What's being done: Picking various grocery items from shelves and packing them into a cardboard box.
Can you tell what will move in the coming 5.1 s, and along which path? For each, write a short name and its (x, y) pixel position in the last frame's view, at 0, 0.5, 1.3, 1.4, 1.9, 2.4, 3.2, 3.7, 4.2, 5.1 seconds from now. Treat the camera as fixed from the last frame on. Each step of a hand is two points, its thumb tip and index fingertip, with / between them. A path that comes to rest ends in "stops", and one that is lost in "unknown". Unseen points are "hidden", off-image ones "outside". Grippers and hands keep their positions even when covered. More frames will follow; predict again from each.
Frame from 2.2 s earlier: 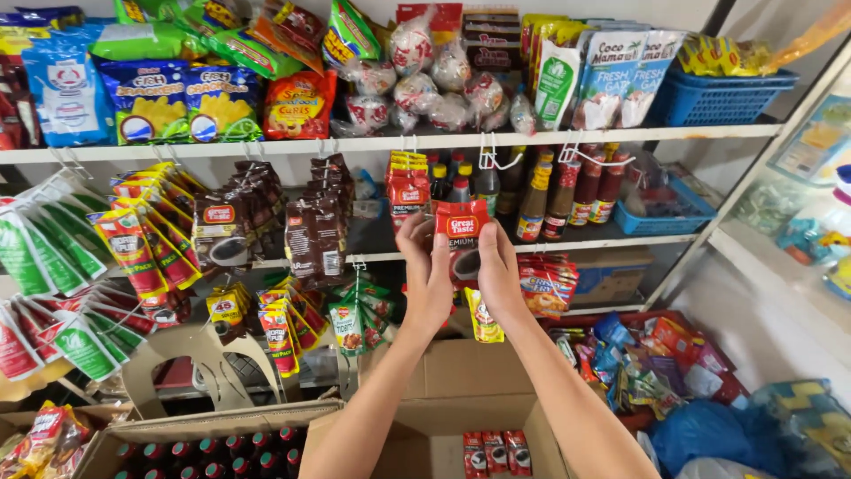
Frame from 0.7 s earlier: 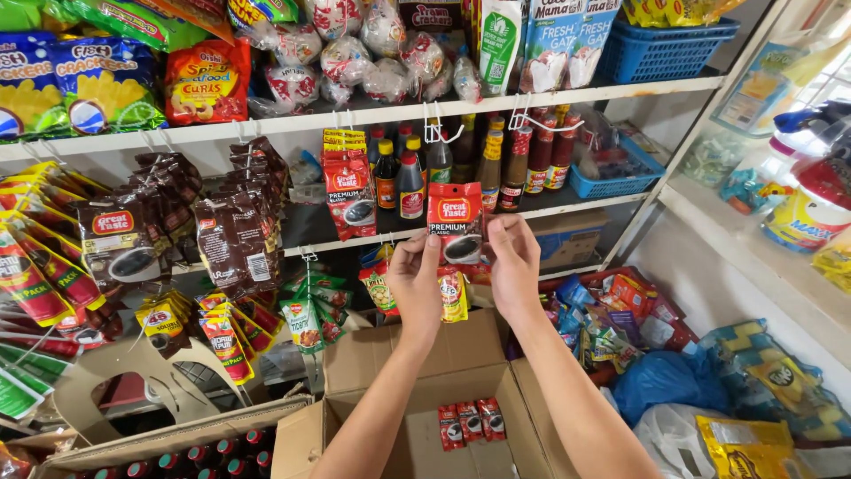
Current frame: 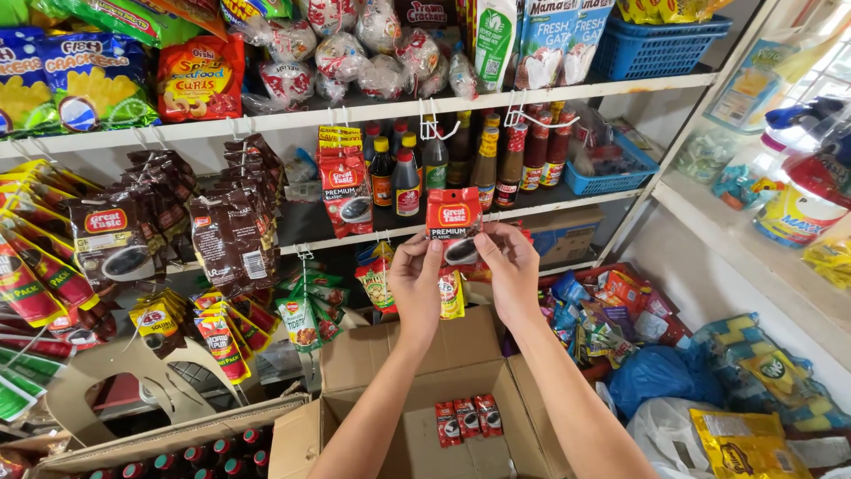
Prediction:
red Great Taste coffee packet: (455, 230) (468, 239) (491, 256) (494, 259) (504, 282) (500, 310) (472, 360) (433, 420) (421, 446) (416, 449)
left hand: (435, 245)/(433, 247) (449, 254)/(443, 246) (470, 264)/(471, 267) (474, 268)/(474, 272) (486, 292)/(488, 290) (482, 317)/(473, 308) (456, 369)/(451, 367) (423, 425)/(416, 423) (414, 449)/(409, 447) (409, 455)/(404, 451)
right hand: (481, 237)/(480, 228) (489, 243)/(489, 234) (516, 254)/(510, 243) (519, 257)/(510, 248) (529, 280)/(530, 283) (525, 299)/(512, 293) (492, 354)/(486, 350) (446, 417)/(446, 417) (436, 451)/(433, 442) (445, 459)/(433, 440)

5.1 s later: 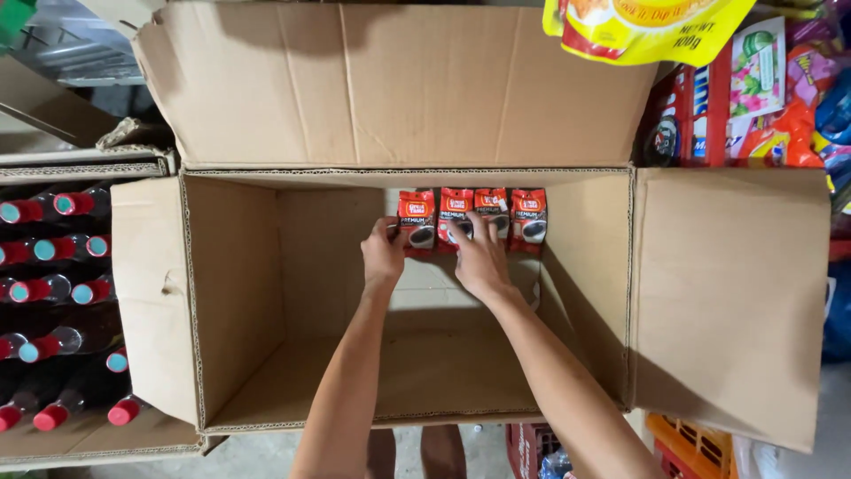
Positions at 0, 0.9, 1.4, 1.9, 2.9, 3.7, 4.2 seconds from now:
red Great Taste coffee packet: (418, 222) (416, 221) (412, 222) (415, 282) (511, 279) (515, 280) (519, 280)
left hand: (404, 230)/(397, 221) (408, 230)/(395, 205) (410, 236)/(391, 205) (404, 293)/(399, 268) (501, 300)/(486, 270) (448, 256)/(448, 257) (439, 230)/(430, 232)
right hand: (462, 254)/(449, 223) (475, 265)/(452, 222) (467, 258)/(457, 216) (470, 245)/(473, 244) (509, 285)/(529, 275) (503, 253)/(503, 257) (469, 245)/(467, 228)

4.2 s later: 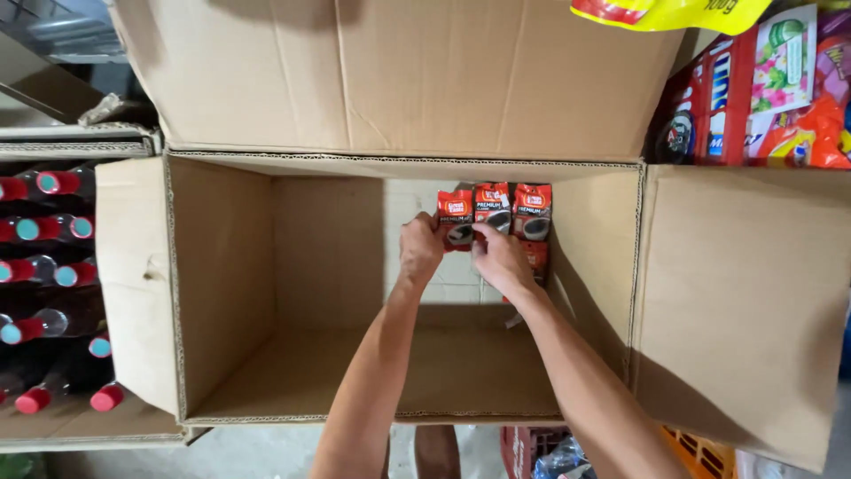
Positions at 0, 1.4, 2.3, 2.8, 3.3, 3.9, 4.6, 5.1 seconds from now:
red Great Taste coffee packet: (456, 220) (486, 274) (483, 259) stops
left hand: (445, 227)/(436, 228) (480, 274)/(464, 258) (460, 253)/(451, 254) outside/(242, 130) unknown
right hand: (476, 243)/(474, 225) (509, 268)/(507, 263) (480, 271)/(472, 271) (234, 176)/(268, 122) unknown

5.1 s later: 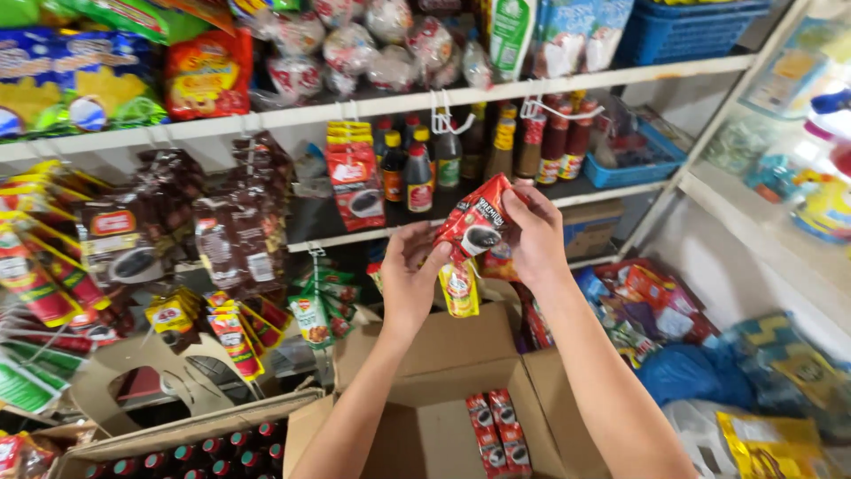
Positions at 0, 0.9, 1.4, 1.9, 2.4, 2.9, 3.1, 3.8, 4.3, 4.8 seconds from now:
red Great Taste coffee packet: (475, 222) (529, 303) (503, 372) (493, 446) outside outside outside outside (503, 469) (503, 469)
left hand: (444, 245)/(429, 226) (495, 300)/(494, 302) (479, 375)/(474, 364) (482, 444)/(480, 436) outside outside outside outside (445, 423)/(445, 421) (375, 305)/(374, 295)
right hand: (511, 193)/(505, 188) (558, 292)/(556, 281) (523, 366)/(517, 353) (508, 437)/(501, 425) (513, 477)/outside outside outside outside/(494, 475) (459, 426)/(453, 421) (419, 293)/(415, 285)

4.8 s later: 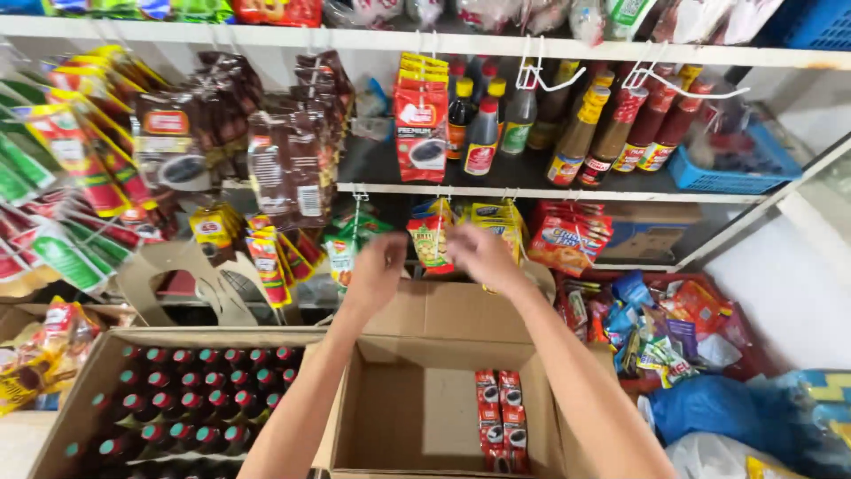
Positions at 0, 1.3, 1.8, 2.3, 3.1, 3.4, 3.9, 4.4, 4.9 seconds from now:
red Great Taste coffee packets: hidden hidden hidden hidden (412, 187) (448, 259) (483, 326) (491, 403) (490, 410)
red Great Taste coffee packet: (422, 140) (418, 126) (417, 124) (411, 130) (482, 195) (516, 262) (542, 343) (517, 402) (510, 402)
left hand: (400, 251)/(400, 240) (412, 139)/(384, 102) (411, 141)/(382, 103) (400, 133)/(370, 106) (393, 175)/(397, 171) (432, 240)/(439, 243) (474, 312)/(475, 319) (478, 380)/(490, 393) (477, 391)/(489, 402)
right hand: (449, 248)/(447, 239) (422, 141)/(431, 110) (425, 142)/(427, 113) (427, 144)/(428, 128) (498, 186)/(493, 172) (536, 238)/(519, 231) (567, 320)/(547, 323) (527, 400)/(526, 394) (516, 421)/(521, 403)

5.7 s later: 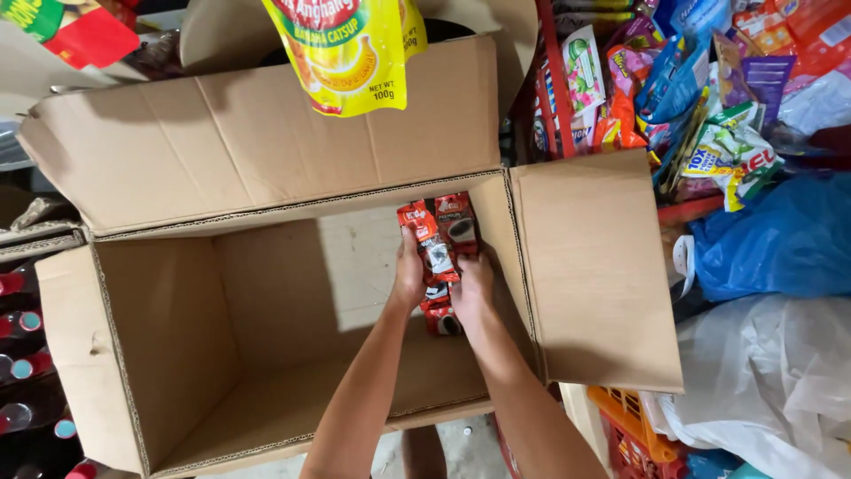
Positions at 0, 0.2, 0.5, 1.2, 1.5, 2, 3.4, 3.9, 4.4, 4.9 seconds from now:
red Great Taste coffee packets: (431, 246) (429, 247) (411, 251) (420, 234) (420, 229) (422, 230) (410, 276) (410, 276) (410, 276) hidden
red Great Taste coffee packet: (459, 226) (455, 227) (460, 228) (459, 226) (459, 226) (459, 224) (451, 311) (451, 311) (451, 311) hidden
left hand: (404, 227)/(429, 238) (405, 229)/(432, 235) (382, 229)/(407, 234) (397, 223)/(402, 223) (410, 238)/(395, 212) (417, 253)/(403, 216) (295, 310)/(301, 263) outside unknown
right hand: (458, 256)/(464, 240) (463, 263)/(472, 251) (461, 255)/(466, 233) (437, 256)/(440, 243) (442, 258)/(441, 232) (456, 261)/(449, 237) (362, 275)/(331, 276) unknown

